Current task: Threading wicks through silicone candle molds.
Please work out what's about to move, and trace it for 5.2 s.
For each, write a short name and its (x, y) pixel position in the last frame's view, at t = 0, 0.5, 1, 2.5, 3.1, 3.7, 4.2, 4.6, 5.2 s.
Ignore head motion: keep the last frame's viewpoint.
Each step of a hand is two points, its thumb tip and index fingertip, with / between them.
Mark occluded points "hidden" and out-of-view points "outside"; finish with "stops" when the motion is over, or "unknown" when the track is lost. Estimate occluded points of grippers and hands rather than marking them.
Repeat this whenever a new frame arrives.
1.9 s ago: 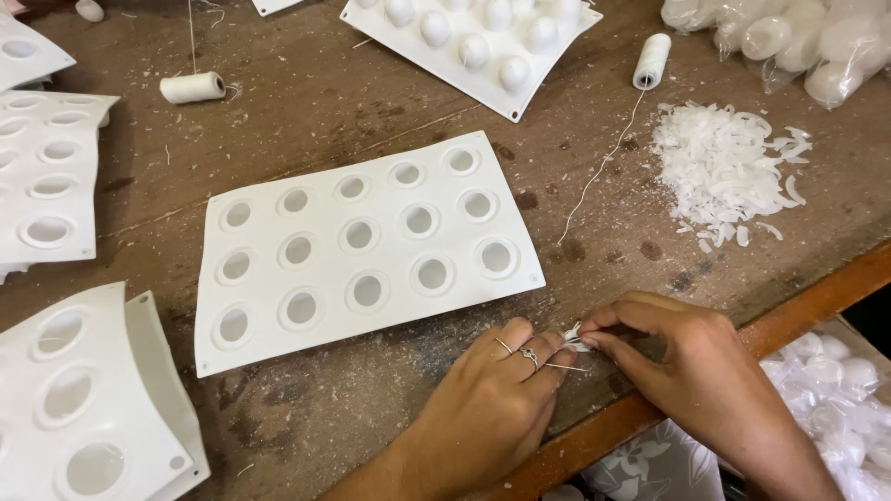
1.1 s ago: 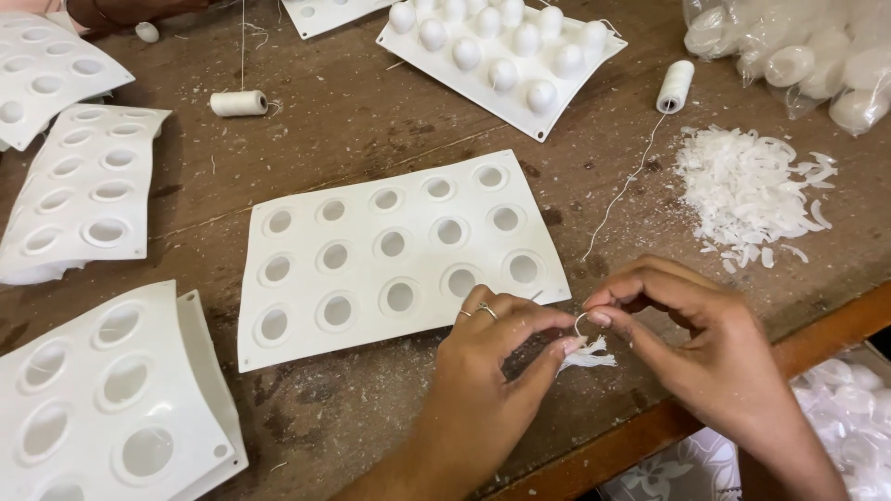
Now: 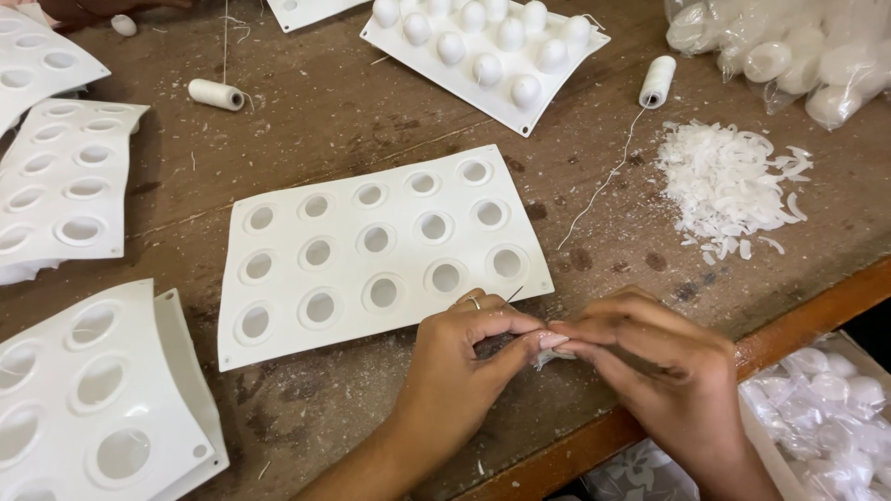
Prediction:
long metal needle: (512, 296) (520, 289) (479, 280) (582, 319) (587, 323) (588, 324) (523, 285) (541, 321) (541, 323)
short white wick: (554, 338) (558, 337) (542, 358) (631, 328) (633, 327) (630, 328) (599, 335) (600, 343) (611, 356)
left hand: (540, 342)/(554, 330) (545, 340)/(542, 341) (509, 284)/(532, 236) (566, 354)/(576, 323) (567, 354)/(586, 326) (567, 354)/(586, 329) (529, 311)/(554, 315) (555, 333)/(542, 338) (551, 325)/(542, 344)
right hand: (576, 348)/(568, 325) (565, 349)/(562, 327) (533, 362)/(528, 344) (613, 330)/(615, 307) (616, 329)/(618, 310) (613, 331)/(615, 309) (593, 344)/(593, 325) (582, 352)/(577, 326) (579, 343)/(575, 330)

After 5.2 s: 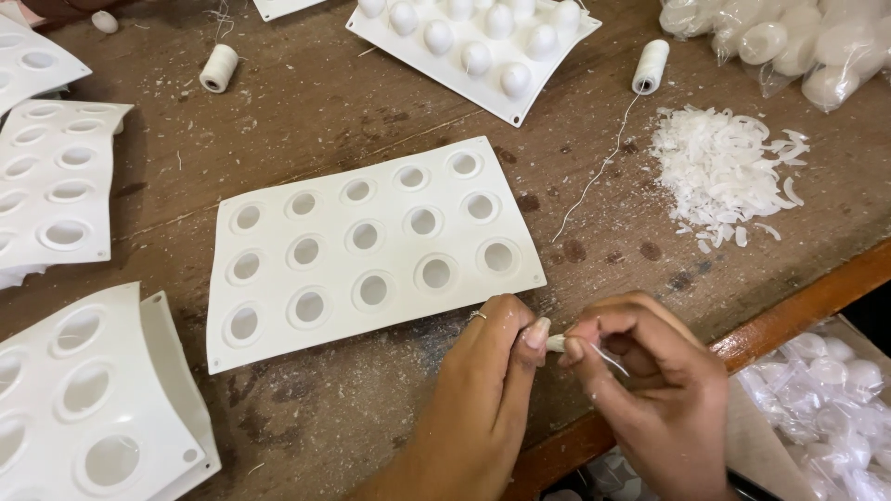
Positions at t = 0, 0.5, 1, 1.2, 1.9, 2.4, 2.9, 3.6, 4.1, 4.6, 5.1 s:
long metal needle: (532, 327) (565, 329) (571, 328) (572, 327) (573, 326) (573, 324) (569, 328) (566, 340) (565, 328) (571, 341) (561, 365)
short white wick: (606, 358) (625, 346) (627, 355) (625, 353) (626, 354) (627, 355) (624, 344) (581, 329) (576, 322) (588, 348) (619, 310)
left hand: (542, 330)/(534, 348) (556, 337)/(573, 369) (565, 350)/(579, 359) (563, 350)/(578, 361) (562, 354)/(575, 362) (558, 355)/(570, 353) (556, 349)/(564, 349) (538, 368)/(547, 343) (533, 361)/(539, 334) (542, 363)/(548, 344) (536, 390)/(547, 385)
right hand: (572, 345)/(568, 332) (593, 325)/(597, 303) (592, 333)/(605, 314) (592, 329)/(606, 313) (592, 332)/(602, 313) (592, 333)/(604, 312) (598, 331)/(603, 309) (592, 334)/(590, 310) (632, 330)/(635, 308) (583, 324)/(567, 324) (586, 366)/(581, 360)

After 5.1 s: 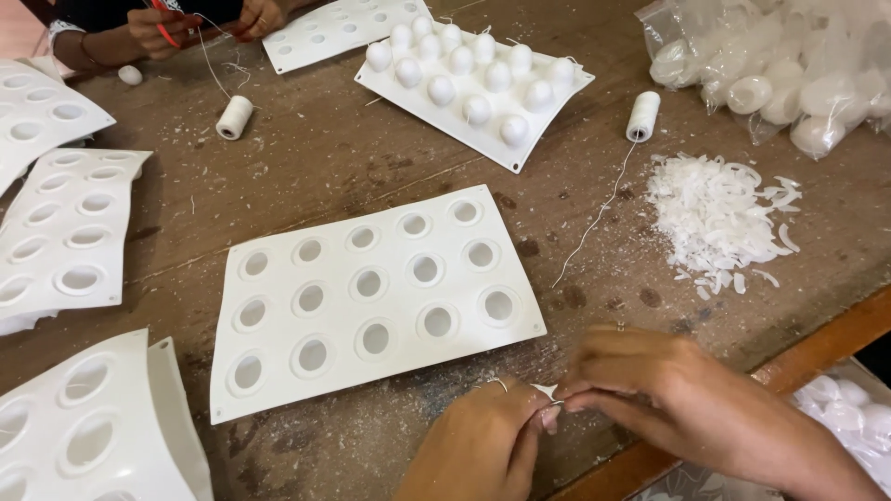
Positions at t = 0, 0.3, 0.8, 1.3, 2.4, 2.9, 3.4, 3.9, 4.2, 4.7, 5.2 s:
white silicone candle mold: (370, 296) (370, 296) (363, 286) (363, 266) (387, 297) (390, 298) (390, 298) (393, 302) (393, 305) (387, 302) (383, 310)
long metal needle: (554, 402) (575, 323) (577, 280) (557, 267) (562, 324) (567, 330) (569, 330) (572, 333) (569, 336) (550, 321) (544, 314)
short white wick: (609, 346) (625, 326) (613, 330) (602, 335) (608, 398) (616, 410) (619, 410) (623, 409) (614, 400) (567, 357) (552, 347)
left hand: (529, 428)/(540, 422) (545, 381)/(519, 308) (447, 239)/(421, 230) (299, 210)/(343, 211) (406, 270)/(433, 283) (409, 273)/(432, 286) (410, 272)/(432, 285) (426, 275)/(449, 300) (432, 279)/(452, 312) (439, 281)/(459, 317) (440, 287)/(458, 317)
right hand: (578, 403)/(574, 397) (632, 340)/(618, 331) (616, 302)/(604, 289) (602, 319)/(593, 304) (617, 380)/(599, 345) (621, 391)/(606, 355) (627, 392)/(611, 353) (625, 384)/(597, 354) (622, 385)/(594, 351) (565, 337)/(546, 317) (558, 329)/(547, 316)

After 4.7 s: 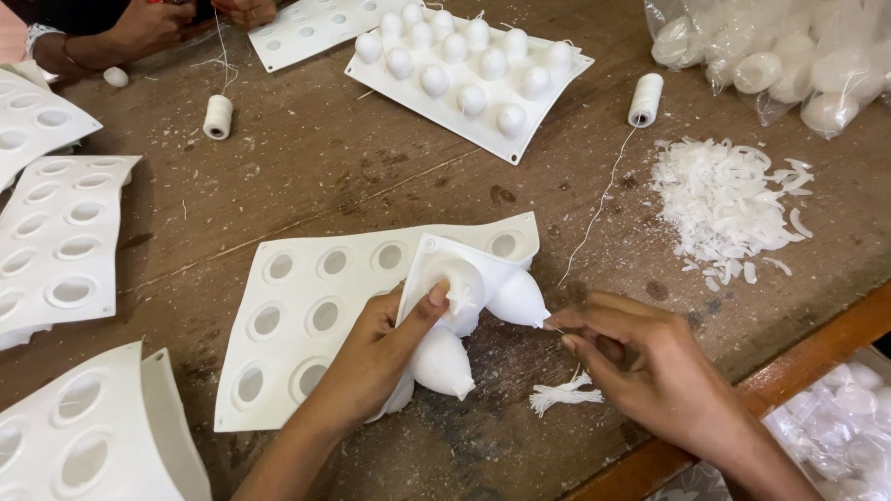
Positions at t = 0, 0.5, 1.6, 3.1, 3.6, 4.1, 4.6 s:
white silicone candle mold: (383, 317) (381, 325) (381, 327) (387, 327) (392, 322) (396, 315) (361, 306)
long metal needle: (557, 328) (551, 321) (500, 274) (491, 330) (490, 339) (488, 328) hidden
short white wick: (576, 367) (560, 357) hidden hidden (522, 261) (536, 288) hidden
left hand: (438, 292)/(460, 328) (439, 299)/(459, 328) (477, 385)/(506, 293) (490, 408)/(519, 323) (499, 414)/(524, 346) (501, 396)/(519, 343) (478, 339)/(484, 327)
right hand: (574, 346)/(552, 325) (566, 338)/(553, 323) (585, 331)/(580, 312) (556, 143)/(542, 162) (509, 281)/(511, 276) (526, 310)/(521, 304) (484, 280)/(512, 281)

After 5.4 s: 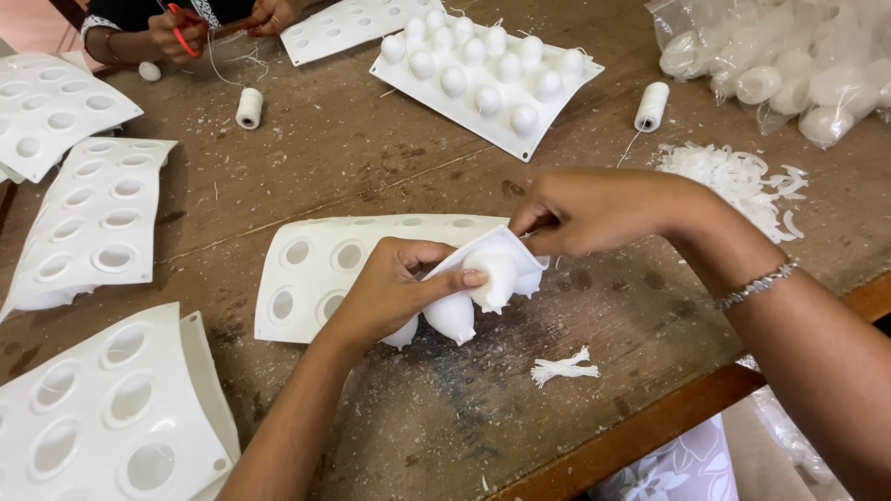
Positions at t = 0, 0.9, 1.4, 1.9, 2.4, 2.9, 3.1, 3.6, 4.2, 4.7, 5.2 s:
white silicone candle mold: (397, 278) (441, 290) stops
long metal needle: hidden hidden (615, 367) (571, 348) (584, 358) (624, 417) (634, 429) (636, 432) (638, 435) (630, 434) (644, 421)
short white wick: hidden hidden hidden hidden hidden hidden hidden hidden (599, 377) (609, 377) (645, 384)
left hand: (479, 283)/(478, 277) (584, 354)/(562, 279) (608, 412)/(572, 356) (565, 378)/(567, 371) (558, 385)/(566, 375) (582, 422)/(587, 412) (595, 430)/(592, 421) (600, 436)/(592, 427) (595, 432)/(593, 428) (591, 435)/(596, 401) (604, 428)/(598, 418)
right hand: (541, 261)/(551, 260) (638, 348)/(620, 340) (641, 313)/(574, 307) (639, 346)/(613, 321) (620, 401)/(611, 381) (619, 386)/(611, 370) (619, 385)/(612, 370) (619, 388)/(616, 380) (618, 389)/(617, 383) (640, 382)/(643, 375) (681, 368)/(676, 358)

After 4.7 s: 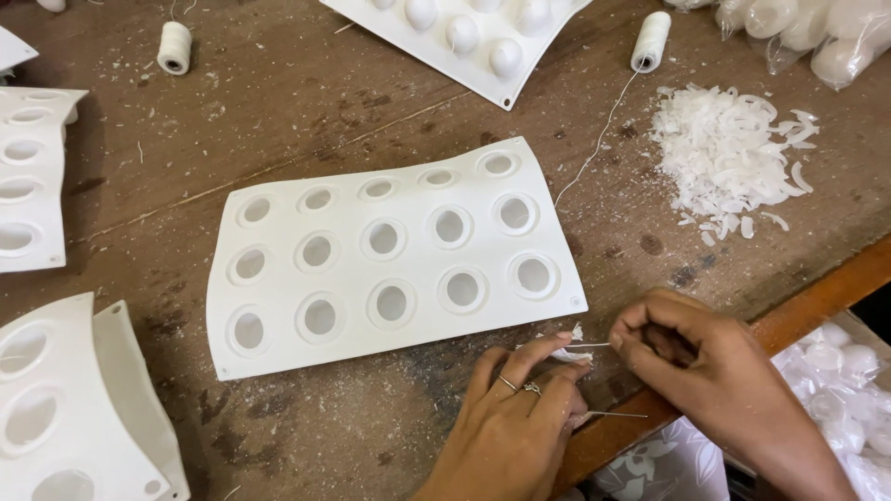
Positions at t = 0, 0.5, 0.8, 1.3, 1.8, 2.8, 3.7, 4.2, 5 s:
long metal needle: (614, 413) (633, 408) (626, 381) (595, 338) (581, 339) (590, 331) (529, 349) (558, 420) (555, 431)
short white wick: (590, 345) (630, 353) (599, 362) (581, 358) (578, 371) (566, 356) (580, 363) (576, 360) (584, 371)
left hand: (570, 415)/(576, 377) (586, 415)/(579, 406) (573, 393)/(579, 381) (565, 369)/(564, 362) (555, 365)/(553, 355) (550, 356)/(539, 312) (533, 350)/(544, 336) (565, 378)/(576, 389) (573, 394)/(589, 409)
right hand: (624, 350)/(627, 342) (670, 334)/(665, 324) (632, 373)/(623, 347) (605, 370)/(600, 351) (610, 371)/(589, 336) (588, 372)/(583, 357) (574, 376)/(577, 360) (599, 373)/(590, 351) (607, 376)/(596, 362)

